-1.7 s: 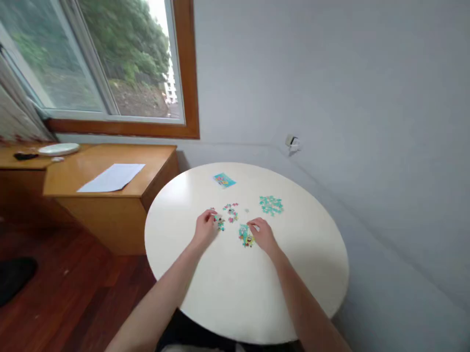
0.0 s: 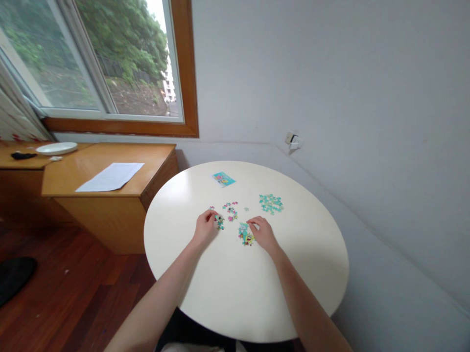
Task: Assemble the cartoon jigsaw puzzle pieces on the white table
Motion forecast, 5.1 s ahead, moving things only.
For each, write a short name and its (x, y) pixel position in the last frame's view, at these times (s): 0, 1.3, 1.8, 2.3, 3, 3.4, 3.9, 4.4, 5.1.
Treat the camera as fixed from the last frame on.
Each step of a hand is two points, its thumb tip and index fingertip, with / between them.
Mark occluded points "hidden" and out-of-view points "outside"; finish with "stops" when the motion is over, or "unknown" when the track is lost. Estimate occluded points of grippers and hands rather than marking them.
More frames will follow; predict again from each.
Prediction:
left hand: (214, 217)/(218, 216) (219, 219)/(222, 220) (216, 217)/(219, 218) (223, 225)/(224, 223) (219, 220)/(222, 221) (218, 217)/(220, 216) stops

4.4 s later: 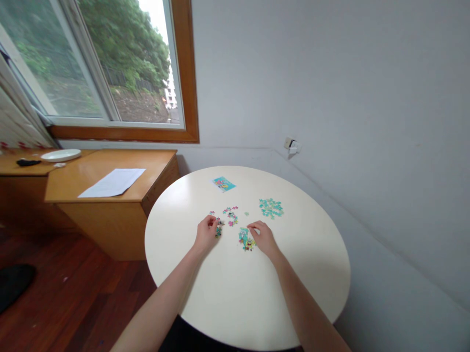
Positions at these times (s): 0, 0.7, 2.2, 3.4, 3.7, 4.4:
pink puzzle piece: (231, 224) (231, 224) (231, 224) (230, 224) (231, 225) (246, 212)
right hand: (250, 227)/(246, 229) (250, 227)/(246, 229) (244, 232)/(242, 229) (231, 225)/(231, 222) (232, 224)/(232, 224) (245, 211)/(245, 211)

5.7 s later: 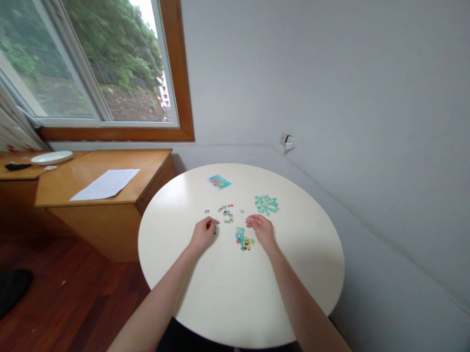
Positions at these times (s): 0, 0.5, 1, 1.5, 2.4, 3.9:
pink puzzle piece: (249, 220) (242, 224) (235, 231) (232, 237) stops
right hand: (249, 216)/(249, 219) (241, 222)/(240, 222) (236, 230)/(233, 231) (233, 235)/(230, 234) stops

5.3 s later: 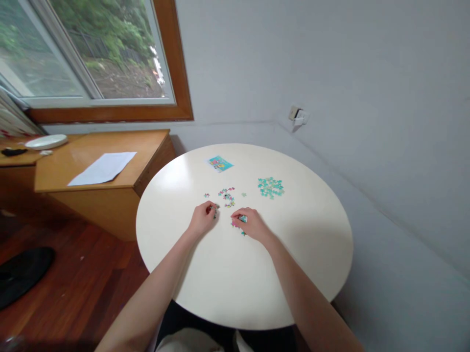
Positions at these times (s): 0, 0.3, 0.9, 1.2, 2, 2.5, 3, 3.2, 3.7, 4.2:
teal multicolored puzzle piece: (217, 206) (217, 205) (216, 207) (213, 205) stops
left hand: (212, 209)/(216, 210) (214, 208)/(217, 210) (212, 207)/(217, 207) (215, 208)/(215, 206) (214, 207)/(215, 206) (214, 206)/(215, 206) (209, 204)/(212, 201) stops
right hand: (233, 218)/(230, 218) (235, 216)/(231, 218) (238, 210)/(236, 212) (238, 211)/(236, 212) (241, 205)/(242, 206) (247, 202)/(245, 203) (246, 203)/(245, 203) (245, 203)/(245, 204) (244, 204)/(244, 205) (242, 205)/(243, 206)

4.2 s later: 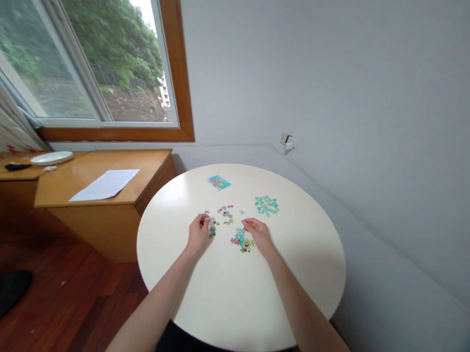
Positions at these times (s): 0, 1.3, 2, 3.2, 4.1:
left hand: (208, 220)/(210, 219) (210, 221)/(212, 219) (213, 222)/(213, 220) (212, 222)/(214, 220) (215, 226)/(219, 222)
right hand: (242, 222)/(242, 223) (240, 223)/(240, 224) (240, 223)/(240, 225) (239, 226)/(238, 227) (237, 230)/(235, 232)

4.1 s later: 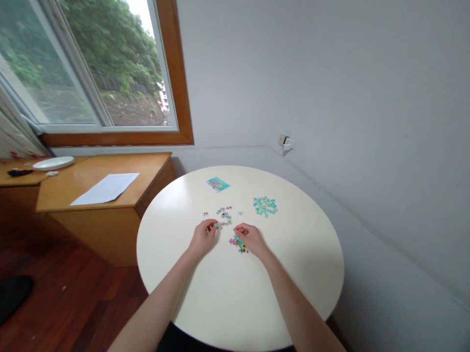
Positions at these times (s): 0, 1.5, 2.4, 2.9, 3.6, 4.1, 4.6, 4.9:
teal multicolored puzzle piece: (218, 225) (227, 233) stops
left hand: (214, 227)/(218, 223) (224, 234)/(227, 234) (231, 245)/(232, 240) (231, 244)/(230, 240) (228, 237)/(229, 244) (225, 233)/(227, 238) stops

